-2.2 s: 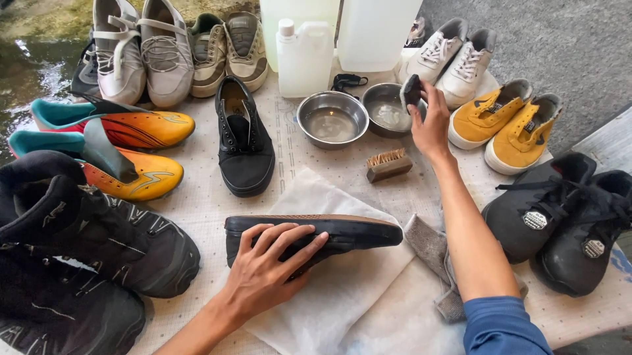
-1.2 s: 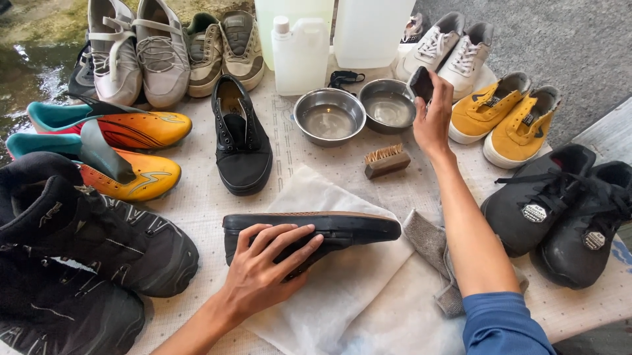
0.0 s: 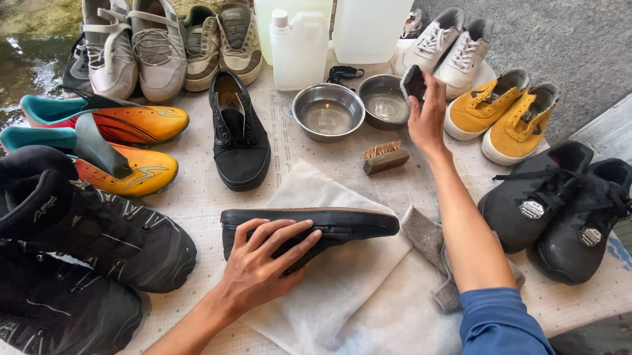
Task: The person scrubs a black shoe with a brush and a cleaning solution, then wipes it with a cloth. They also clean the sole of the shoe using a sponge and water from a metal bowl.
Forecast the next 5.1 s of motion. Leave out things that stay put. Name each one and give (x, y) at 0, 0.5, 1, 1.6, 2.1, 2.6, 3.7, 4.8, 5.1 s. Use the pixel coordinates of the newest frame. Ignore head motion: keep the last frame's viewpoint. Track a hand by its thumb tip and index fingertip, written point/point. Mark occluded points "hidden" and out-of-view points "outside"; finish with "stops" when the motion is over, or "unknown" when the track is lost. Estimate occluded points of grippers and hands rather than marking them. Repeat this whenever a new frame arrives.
black scrub brush with white bristles: (413, 84) (418, 81) (411, 77) (387, 80) (389, 77) (424, 110) (370, 113) (329, 202) (354, 181)
left hand: (309, 251)/(318, 234) (307, 251)/(318, 234) (309, 251)/(318, 233) (305, 251)/(314, 232) (307, 265)/(314, 225) (289, 230)/(305, 204) (297, 235)/(296, 205) (302, 241)/(299, 215) (302, 242)/(299, 216)
right hand: (415, 96)/(423, 69) (418, 95)/(428, 69) (409, 88)/(423, 64) (391, 89)/(390, 73) (391, 87)/(390, 60) (438, 109)/(429, 94) (388, 122)/(365, 94) (315, 222)/(322, 191) (331, 206)/(340, 176)

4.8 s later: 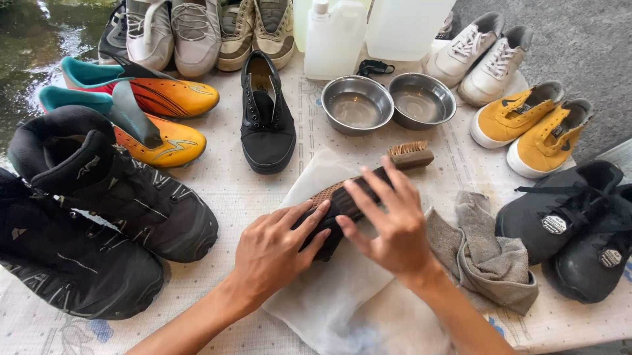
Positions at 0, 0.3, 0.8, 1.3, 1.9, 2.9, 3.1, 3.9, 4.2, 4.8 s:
black scrub brush with white bristles: (359, 193) (386, 176) (360, 194) (378, 189) (392, 182) (390, 189) (388, 191) (374, 199) stops
right hand: (343, 211)/(353, 182) (360, 198)/(372, 169) (339, 212)/(349, 181) (354, 200)/(369, 174) (361, 203)/(375, 173) (365, 207)/(380, 178) (366, 206)/(379, 179) (352, 213)/(368, 185) (349, 215)/(362, 187) (354, 212)/(367, 183)

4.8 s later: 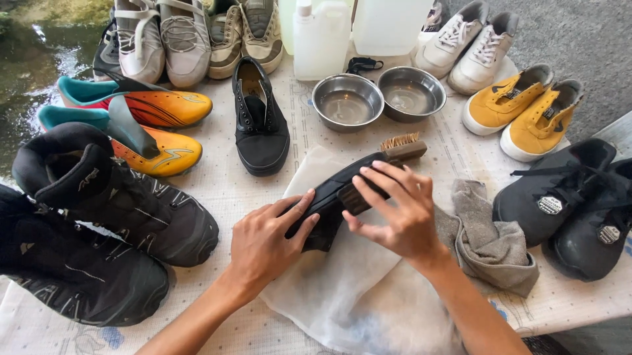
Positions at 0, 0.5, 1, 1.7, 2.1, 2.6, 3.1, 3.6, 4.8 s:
black scrub brush with white bristles: (367, 192) (389, 173) (387, 170) (387, 166) (393, 156) (362, 177) (376, 164) (371, 174) (400, 158)
right hand: (347, 205)/(357, 176) (364, 191)/(375, 164) (367, 186)/(380, 158) (363, 184)/(377, 156) (365, 178)/(378, 150) (343, 197)/(351, 164) (349, 186)/(368, 143) (347, 191)/(370, 153) (377, 175)/(395, 141)

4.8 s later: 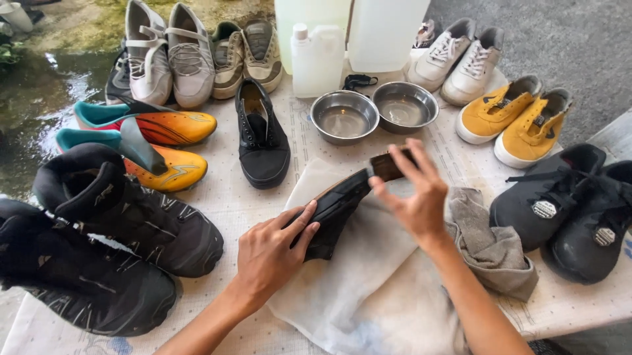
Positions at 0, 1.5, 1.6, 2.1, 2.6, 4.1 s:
black scrub brush with white bristles: (393, 165) (384, 167) (391, 158) (386, 167) (395, 162) (370, 177)
right hand: (372, 182)/(388, 149) (377, 174)/(380, 151) (382, 165)/(385, 148) (384, 167)/(378, 153) (391, 163)/(387, 151) (354, 190)/(366, 165)

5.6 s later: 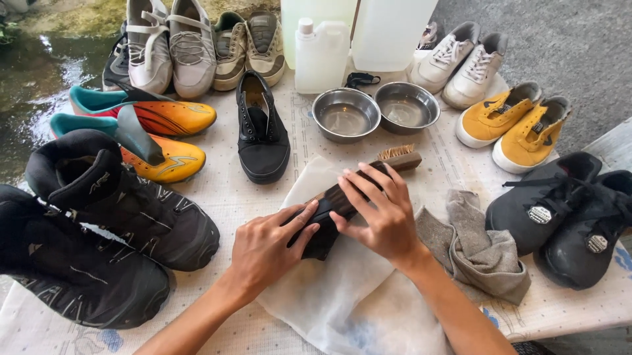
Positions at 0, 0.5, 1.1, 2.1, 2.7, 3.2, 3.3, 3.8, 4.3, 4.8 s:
black scrub brush with white bristles: (353, 192) (374, 183) (379, 180) (397, 163) (395, 163) (397, 168) (399, 172) (405, 166) stops
left hand: (312, 225)/(317, 204) (312, 225)/(317, 203) (309, 220)/(313, 202) (302, 209)/(305, 193) (303, 212)/(308, 195) stops
right hand: (334, 208)/(342, 178) (358, 196)/(370, 168) (361, 194)/(375, 166) (381, 170)/(392, 153) (397, 156)/(393, 152) (396, 159)/(395, 153) (395, 161)/(395, 155) (385, 173)/(400, 158) (381, 173)/(406, 158) (386, 171)/(400, 153)

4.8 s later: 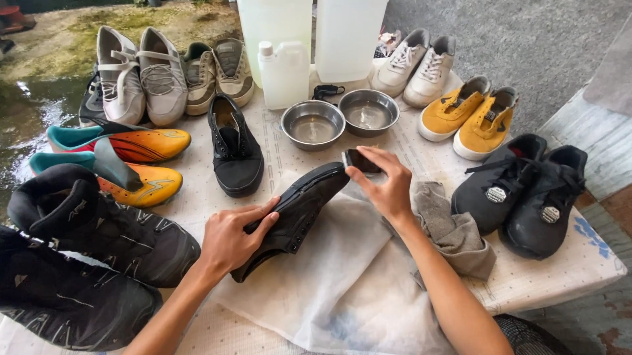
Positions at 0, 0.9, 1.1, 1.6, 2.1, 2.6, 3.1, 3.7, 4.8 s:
black scrub brush with white bristles: (361, 161) (339, 176) (349, 167) (355, 164) (346, 171) (332, 186) (338, 176) (350, 167) (324, 186)
left hand: (276, 215)/(278, 199) (279, 217)/(283, 203) (280, 218)/(283, 203) (280, 219)/(283, 204) (281, 221)/(286, 207) (284, 226)/(288, 209) stops
right hand: (346, 169)/(357, 151) (320, 191)/(327, 167) (330, 182)/(340, 159) (338, 175)/(348, 155) (334, 180)/(338, 161) (322, 196)/(326, 172) (323, 190)/(331, 166) (340, 180)/(347, 154) (309, 202)/(318, 165)

